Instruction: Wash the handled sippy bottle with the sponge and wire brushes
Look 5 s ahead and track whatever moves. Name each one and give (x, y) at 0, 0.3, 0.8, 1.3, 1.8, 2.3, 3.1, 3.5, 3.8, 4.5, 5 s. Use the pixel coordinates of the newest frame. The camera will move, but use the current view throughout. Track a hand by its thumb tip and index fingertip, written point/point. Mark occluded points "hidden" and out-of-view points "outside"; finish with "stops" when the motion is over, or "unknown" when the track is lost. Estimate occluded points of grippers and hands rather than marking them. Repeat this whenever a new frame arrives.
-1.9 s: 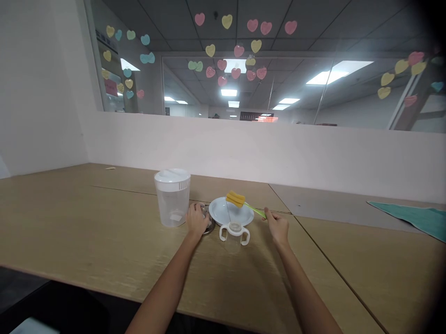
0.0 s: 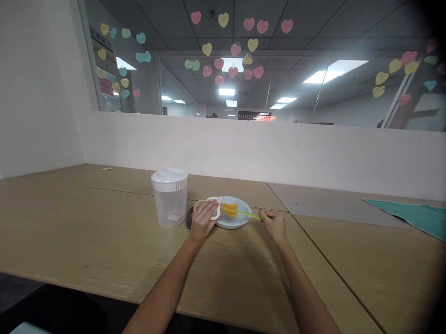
clear sippy bottle with white handles: (208, 210) (212, 212) (220, 218) (210, 210) (212, 209) (231, 230) (234, 238) stops
yellow sponge brush with green handle: (242, 212) (237, 214) (235, 219) (242, 214) (260, 206) (253, 222) (249, 229) stops
left hand: (218, 216)/(220, 205) (219, 218)/(224, 208) (225, 223)/(232, 213) (215, 213)/(224, 205) (219, 213)/(210, 201) (238, 235)/(230, 221) (214, 213)/(214, 212) (205, 215)/(206, 216) stops
right hand: (259, 210)/(264, 224) (254, 211)/(257, 226) (251, 213)/(253, 228) (260, 210)/(266, 223) (278, 212)/(272, 220) (260, 222)/(256, 223) (255, 225)/(254, 229) (257, 222)/(255, 226) (257, 219)/(256, 223) (226, 210)/(223, 211) (233, 210)/(229, 211)

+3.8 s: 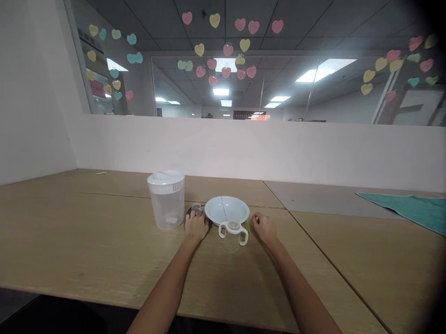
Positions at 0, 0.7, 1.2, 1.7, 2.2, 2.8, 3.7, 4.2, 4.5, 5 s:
thin wire straw brush: (224, 209) (224, 209) (224, 203) (236, 164) (234, 163) (235, 163) (228, 165) (219, 176) (223, 176) (218, 184)
silicone nipple with weighted straw: hidden hidden hidden hidden hidden hidden (204, 201) (221, 212) (219, 210) (217, 210)
left hand: (207, 218)/(205, 220) (206, 217)/(203, 221) (206, 217)/(204, 218) (208, 220)/(209, 219) (204, 221)/(206, 222) (203, 221)/(203, 221) (205, 208)/(208, 207) (219, 214)/(222, 212) stops
right hand: (255, 217)/(254, 221) (224, 209)/(221, 211) (231, 208)/(227, 210) (238, 183)/(236, 183) (237, 183)/(235, 184) (237, 184)/(235, 184) (233, 185)/(230, 185) (223, 197)/(228, 192) (222, 198)/(220, 181) (219, 202)/(216, 199)

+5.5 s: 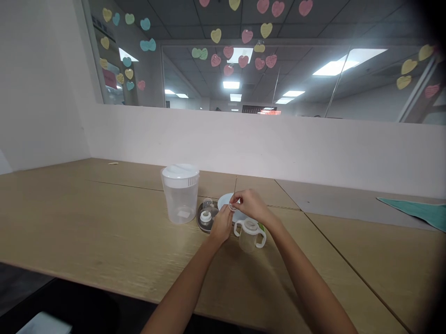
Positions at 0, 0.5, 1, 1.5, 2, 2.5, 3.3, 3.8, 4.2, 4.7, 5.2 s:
thin wire straw brush: (234, 192) (240, 207) (239, 208) (238, 210) hidden hidden hidden hidden hidden (246, 186) (249, 202)
right hand: (234, 204)/(231, 205) (239, 184)/(246, 205) (244, 188)/(242, 203) (237, 191)/(237, 205) (227, 199)/(232, 208) (229, 198)/(235, 205) (229, 198)/(234, 209) (230, 199)/(234, 203) (233, 191)/(237, 200) (256, 177)/(262, 191) (258, 195)/(262, 204)

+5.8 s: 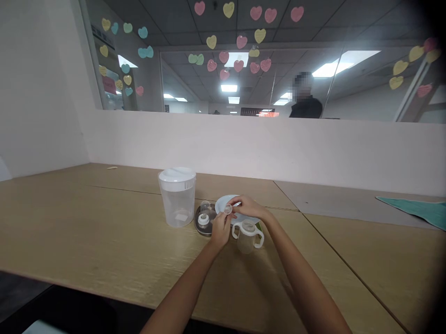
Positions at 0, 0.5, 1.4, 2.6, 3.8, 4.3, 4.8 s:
white screw collar ring: (203, 220) (203, 220) (204, 211) (215, 207) (217, 202) (220, 207) (230, 204)
silicone nipple with weighted straw: (229, 210) (232, 202) (238, 186) (244, 213) (250, 193) (246, 210) (223, 203)
left hand: (230, 213)/(236, 216) (222, 210)/(225, 207) (207, 219)/(212, 210) (213, 207)/(216, 205) (215, 208)/(219, 206) (215, 209)/(221, 209) (223, 213)/(227, 209)
right hand: (232, 208)/(227, 208) (233, 206)/(230, 207) (239, 189)/(235, 189) (248, 219)/(246, 215) (246, 201)/(249, 199) (243, 225)/(237, 211) (229, 213)/(221, 200)

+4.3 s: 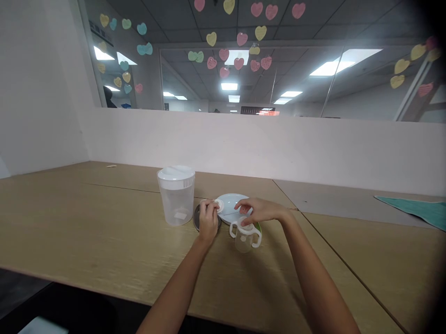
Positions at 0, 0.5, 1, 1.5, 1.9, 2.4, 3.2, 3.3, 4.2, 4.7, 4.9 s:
white screw collar ring: (219, 205) (228, 203) (228, 204) (225, 212) (226, 212) (228, 204) (246, 197) (247, 200) (243, 221) stops
silicone nipple with weighted straw: (245, 209) (221, 202) (226, 204) (225, 212) (226, 212) (228, 203) (239, 196) (240, 199) (246, 215) (246, 214) (246, 218)
left hand: (214, 207)/(220, 207) (221, 211)/(226, 208) (223, 209)/(224, 202) (222, 209)/(225, 211) (222, 211)/(226, 211) (223, 210)/(225, 205) (251, 236)/(244, 221) (251, 236)/(242, 221) (251, 236)/(240, 217) stops
right hand: (242, 223)/(236, 209) (228, 212)/(220, 199) (227, 209)/(223, 203) (231, 215)/(223, 207) (231, 214)/(225, 207) (229, 210)/(224, 202) (244, 203)/(238, 195) (244, 207)/(239, 198) (249, 221)/(242, 216) (249, 215)/(242, 214) (243, 215)/(244, 215)

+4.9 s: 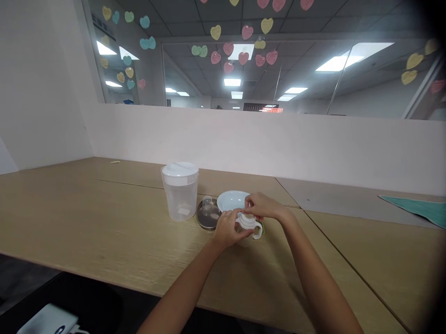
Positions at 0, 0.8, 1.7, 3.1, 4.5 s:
clear plastic bottle cap: (208, 202) (208, 202) (208, 202) (209, 201) (231, 205)
left hand: (254, 232)/(245, 213) (254, 231)/(244, 221) (253, 231)/(240, 223) (219, 209)/(213, 198) (237, 213)/(232, 202)
right hand: (246, 212)/(247, 212) (246, 207)/(244, 205) (237, 214)/(241, 206) (248, 220)/(248, 214) (269, 220)/(262, 218)

